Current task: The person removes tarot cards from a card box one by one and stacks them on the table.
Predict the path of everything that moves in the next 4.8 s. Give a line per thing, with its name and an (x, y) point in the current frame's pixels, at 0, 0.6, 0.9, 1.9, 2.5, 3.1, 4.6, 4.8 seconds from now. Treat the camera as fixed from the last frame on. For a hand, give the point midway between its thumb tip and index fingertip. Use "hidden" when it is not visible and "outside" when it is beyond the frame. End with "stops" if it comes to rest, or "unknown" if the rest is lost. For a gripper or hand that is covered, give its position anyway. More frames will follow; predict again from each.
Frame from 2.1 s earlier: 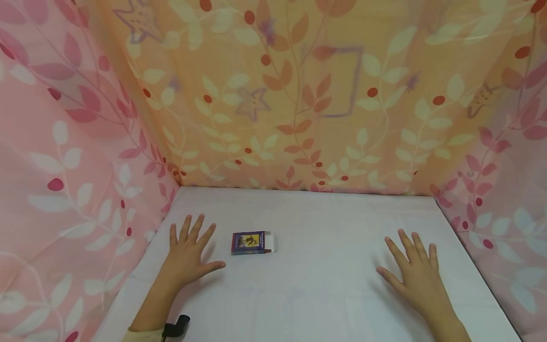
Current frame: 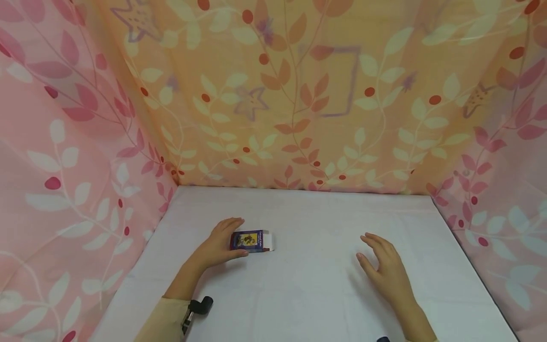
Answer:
purple tarot card box: (249, 241) (249, 241) (251, 241) (251, 241) (254, 240) (262, 238) (282, 243) (282, 242)
left hand: (244, 238) (249, 241) (250, 242) (248, 243) (251, 243) (260, 242) (281, 246) (280, 246)
right hand: (360, 249) (351, 249) (347, 249) (330, 248) (322, 248) (318, 245) (308, 241) (306, 241)

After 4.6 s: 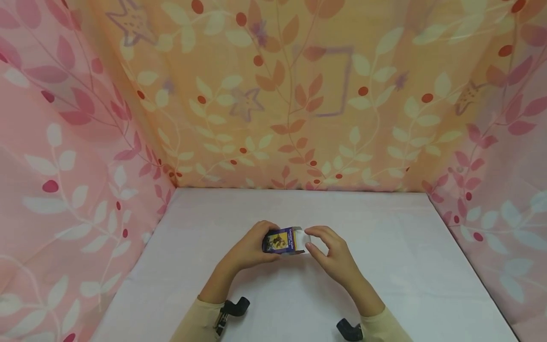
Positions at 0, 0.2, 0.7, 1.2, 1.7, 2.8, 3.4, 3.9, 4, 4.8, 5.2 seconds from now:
right hand: (305, 240) (302, 239) (302, 239) (301, 242) (299, 246) (300, 247) (304, 243) (307, 240) (307, 239) (314, 233) (317, 231)

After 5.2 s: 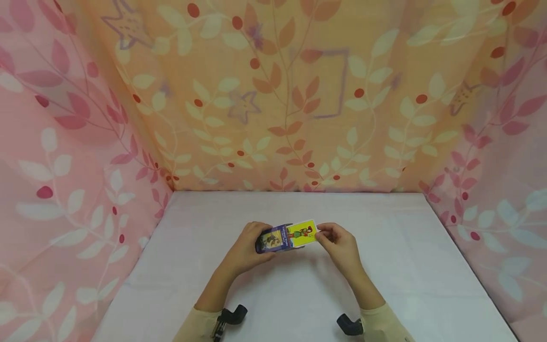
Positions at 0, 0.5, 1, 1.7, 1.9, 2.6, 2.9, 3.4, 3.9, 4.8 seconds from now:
yellow tarot card: (303, 234) (304, 234) (308, 229) (318, 223) (320, 221) (321, 217) (321, 218) (319, 221) (319, 221) (319, 226)
right hand: (316, 232) (318, 231) (324, 227) (335, 219) (337, 215) (336, 206) (333, 205) (328, 207) (326, 210) (321, 214)

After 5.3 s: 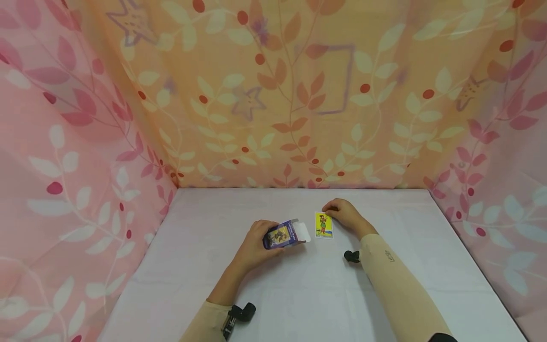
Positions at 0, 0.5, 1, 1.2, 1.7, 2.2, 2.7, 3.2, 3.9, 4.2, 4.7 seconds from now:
right hand: (324, 212) (326, 210) (327, 211) (328, 212) (326, 219) (322, 226) (317, 230) (308, 234) (302, 238) (301, 239) (298, 241)

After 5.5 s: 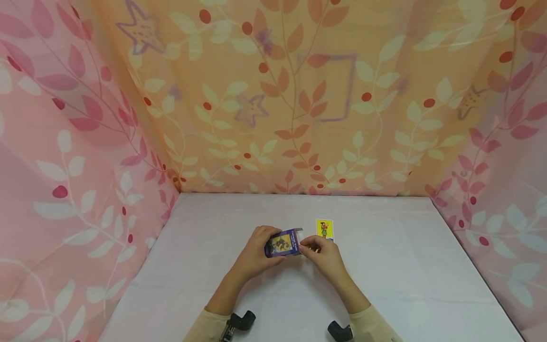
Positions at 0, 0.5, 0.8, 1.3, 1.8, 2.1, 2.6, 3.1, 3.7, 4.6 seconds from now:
white tarot card with red figure: hidden hidden hidden (298, 241) (301, 240) (300, 239) (301, 239) (302, 237) (303, 236) (306, 233)
right hand: (300, 248) (300, 249) (299, 248) (299, 248) (302, 245) (303, 243) (305, 240) (309, 237) (313, 235) (322, 231)

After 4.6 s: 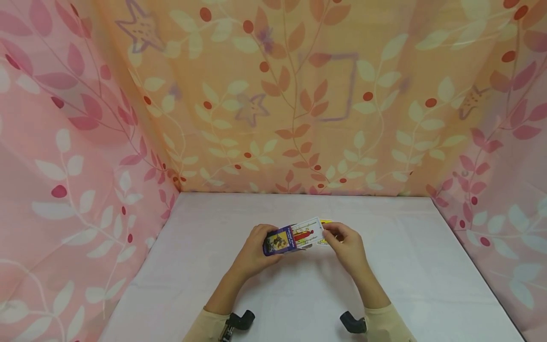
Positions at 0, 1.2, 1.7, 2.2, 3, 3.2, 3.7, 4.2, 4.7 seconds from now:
white tarot card with red figure: (307, 233) (315, 229) (323, 221) (327, 214) (328, 212) (328, 214) (328, 221) (328, 227) (326, 229)
right hand: (322, 231) (334, 224) (341, 217) (344, 209) (342, 202) (340, 201) (337, 207) (335, 211) (331, 213)

